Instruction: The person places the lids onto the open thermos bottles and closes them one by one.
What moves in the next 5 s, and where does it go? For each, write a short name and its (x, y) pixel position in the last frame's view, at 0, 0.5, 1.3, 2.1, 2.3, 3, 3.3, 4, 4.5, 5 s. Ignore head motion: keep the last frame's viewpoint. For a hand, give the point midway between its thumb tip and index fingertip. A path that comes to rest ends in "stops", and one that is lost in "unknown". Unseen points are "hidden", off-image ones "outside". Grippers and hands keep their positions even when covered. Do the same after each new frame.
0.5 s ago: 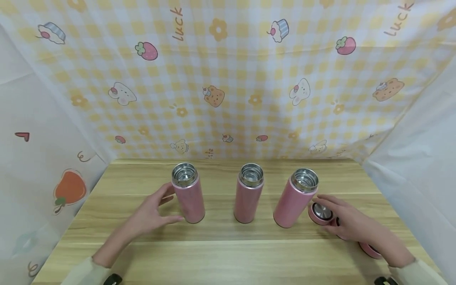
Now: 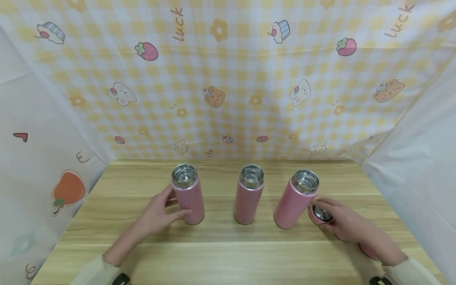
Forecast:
pink thermos lid with steel top: (321, 215) (321, 215) (323, 221) (316, 229) (314, 233) (309, 238) (307, 240) (296, 247) (284, 247) (274, 246)
right hand: (314, 215) (313, 216) (315, 223) (308, 233) (305, 236) (299, 241) (297, 244) (288, 252) (276, 253) (266, 253)

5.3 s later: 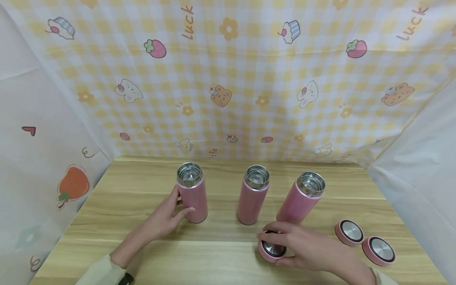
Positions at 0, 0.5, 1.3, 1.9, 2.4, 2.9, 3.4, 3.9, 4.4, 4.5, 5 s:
pink thermos lid with steel top: (272, 246) (262, 243) (250, 243) (241, 237) (235, 231) (229, 223) (227, 217) (223, 211) (219, 204) (218, 203) (220, 199)
right hand: (263, 254) (254, 253) (242, 252) (232, 247) (225, 242) (219, 235) (217, 228) (213, 221) (208, 214) (207, 212) (209, 209)

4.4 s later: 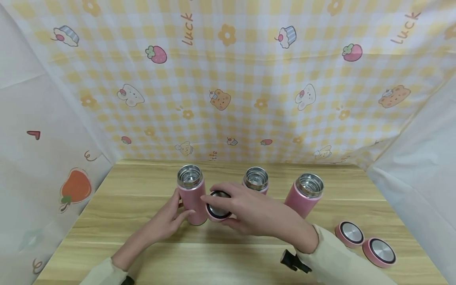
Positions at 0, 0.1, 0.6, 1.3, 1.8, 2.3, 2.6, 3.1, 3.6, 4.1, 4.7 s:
pink thermos lid with steel top: (219, 205) (218, 204) (219, 200) (217, 196) (209, 189) (205, 179) (200, 174) (192, 170) (187, 172) stops
right hand: (208, 215) (207, 214) (208, 211) (204, 203) (199, 195) (194, 187) (189, 181) (184, 177) (177, 176) stops

